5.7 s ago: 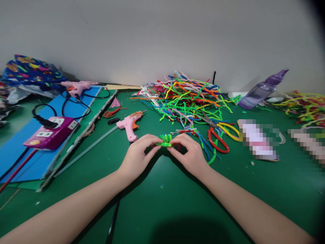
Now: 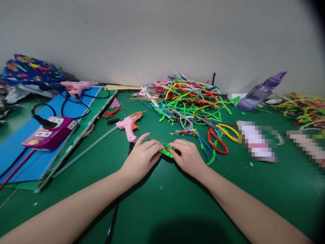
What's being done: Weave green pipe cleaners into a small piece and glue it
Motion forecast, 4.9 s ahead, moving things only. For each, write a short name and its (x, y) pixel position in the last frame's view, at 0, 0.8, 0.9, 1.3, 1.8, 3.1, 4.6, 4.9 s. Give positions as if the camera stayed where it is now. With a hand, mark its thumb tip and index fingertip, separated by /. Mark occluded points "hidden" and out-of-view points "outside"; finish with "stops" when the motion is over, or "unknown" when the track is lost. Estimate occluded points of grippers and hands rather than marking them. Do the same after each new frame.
small woven green pipe cleaner piece: (167, 150) (165, 151) (165, 152) (166, 157) (165, 148) stops
left hand: (159, 151)/(164, 151) (162, 151)/(164, 148) (162, 151)/(164, 149) (163, 154)/(165, 154) (160, 148)/(161, 144) (160, 149)/(161, 145) (160, 145)/(161, 141) (162, 147)/(163, 143)
right hand: (168, 149)/(166, 150) (167, 152)/(165, 148) (166, 153)/(165, 150) (167, 156)/(166, 155) (174, 145)/(170, 137) (170, 154)/(167, 149) (169, 149)/(169, 148) (170, 148)/(169, 147)

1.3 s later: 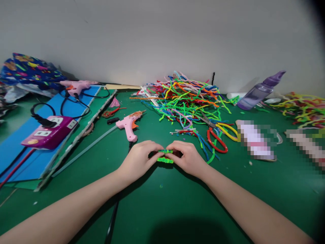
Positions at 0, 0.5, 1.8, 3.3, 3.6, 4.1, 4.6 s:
small woven green pipe cleaner piece: (166, 156) (165, 147) (164, 148) (164, 149) (164, 148) (164, 150) (165, 153)
left hand: (163, 153)/(165, 153) (160, 147)/(161, 143) (160, 148)/(161, 144) (160, 144)/(161, 140) (162, 146)/(163, 142) (161, 147)/(162, 146) (163, 150)/(164, 150)
right hand: (167, 155)/(166, 154) (174, 144)/(170, 136) (170, 152)/(167, 148) (169, 148)/(168, 147) (170, 147)/(169, 146) (168, 150)/(165, 148) (169, 151)/(166, 151)

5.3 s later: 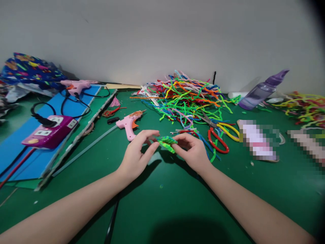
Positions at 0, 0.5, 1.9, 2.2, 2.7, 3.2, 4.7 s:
small woven green pipe cleaner piece: (167, 143) (167, 149) (172, 155) (172, 155) (171, 157) (170, 154) (167, 152)
left hand: (157, 143)/(160, 135) (161, 148)/(164, 142) (166, 156)/(167, 152) (167, 156)/(164, 149) (166, 156)/(164, 151) (164, 152)/(165, 151) (164, 150)/(164, 146)
right hand: (172, 146)/(172, 142) (169, 150)/(164, 144) (169, 152)/(171, 158) (170, 151)/(175, 160) (170, 151)/(170, 157) (170, 150)/(166, 149) (171, 150)/(166, 144)

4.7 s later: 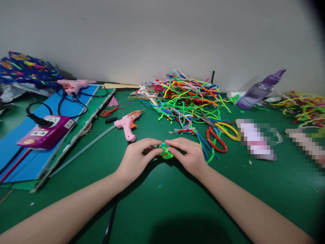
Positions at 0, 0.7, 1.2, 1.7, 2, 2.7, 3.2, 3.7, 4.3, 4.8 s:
small woven green pipe cleaner piece: (166, 151) (165, 152) (165, 154) (164, 145) (164, 143) (164, 145) (164, 144) (162, 148) (166, 148) (166, 149)
left hand: (162, 150)/(163, 145) (160, 151)/(165, 147) (160, 152)/(166, 149) (157, 145)/(161, 141) (157, 145)/(160, 140) (163, 151)/(164, 137) (162, 147)/(164, 140) (161, 149)/(164, 149) stops
right hand: (169, 150)/(164, 143) (169, 150)/(162, 145) (169, 152)/(163, 149) (165, 153)/(164, 137) (167, 150)/(164, 139) (168, 148)/(167, 141) (168, 148)/(168, 143) (167, 151)/(168, 150) (163, 154)/(166, 150) (163, 154)/(166, 149)

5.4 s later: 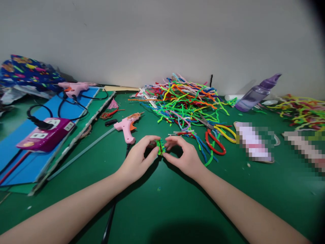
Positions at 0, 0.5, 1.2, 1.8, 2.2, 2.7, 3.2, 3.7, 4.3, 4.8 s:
small woven green pipe cleaner piece: (160, 147) (160, 148) (162, 149) (161, 152) (161, 154) (162, 155) (168, 141) (168, 142) (166, 146) (166, 146)
left hand: (158, 149)/(161, 139) (159, 154)/(160, 137) (156, 151)/(160, 143) (157, 151)/(162, 150) (160, 153)/(161, 154) (161, 153)/(160, 154) (155, 146)/(159, 138) (160, 151)/(164, 143) (161, 151)/(166, 148) (159, 151)/(165, 149)
right hand: (165, 155)/(165, 142) (168, 156)/(164, 139) (167, 153)/(164, 145) (164, 157)/(164, 153) (162, 161)/(159, 156) (162, 160)/(161, 158) (169, 145)/(167, 142) (167, 148)/(165, 138) (165, 151)/(161, 143) (164, 154)/(162, 143)

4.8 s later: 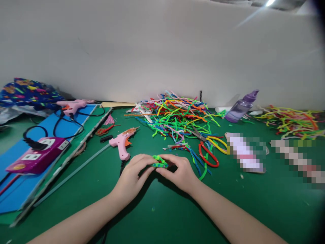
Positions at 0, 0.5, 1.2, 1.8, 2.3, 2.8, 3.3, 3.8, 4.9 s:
left hand: (153, 167)/(159, 164) (149, 167)/(155, 157) (153, 169)/(155, 154) (152, 167)/(159, 157) (150, 165)/(155, 157) (151, 166)/(155, 163) (150, 166)/(156, 163) (155, 169)/(159, 164) (157, 170)/(157, 168)
right hand: (158, 170)/(156, 158) (159, 172)/(157, 154) (159, 171)/(157, 154) (161, 167)/(158, 157) (165, 163)/(159, 160) (162, 167)/(154, 162) (164, 166)/(157, 157) (160, 168)/(157, 165) (164, 175)/(156, 168)

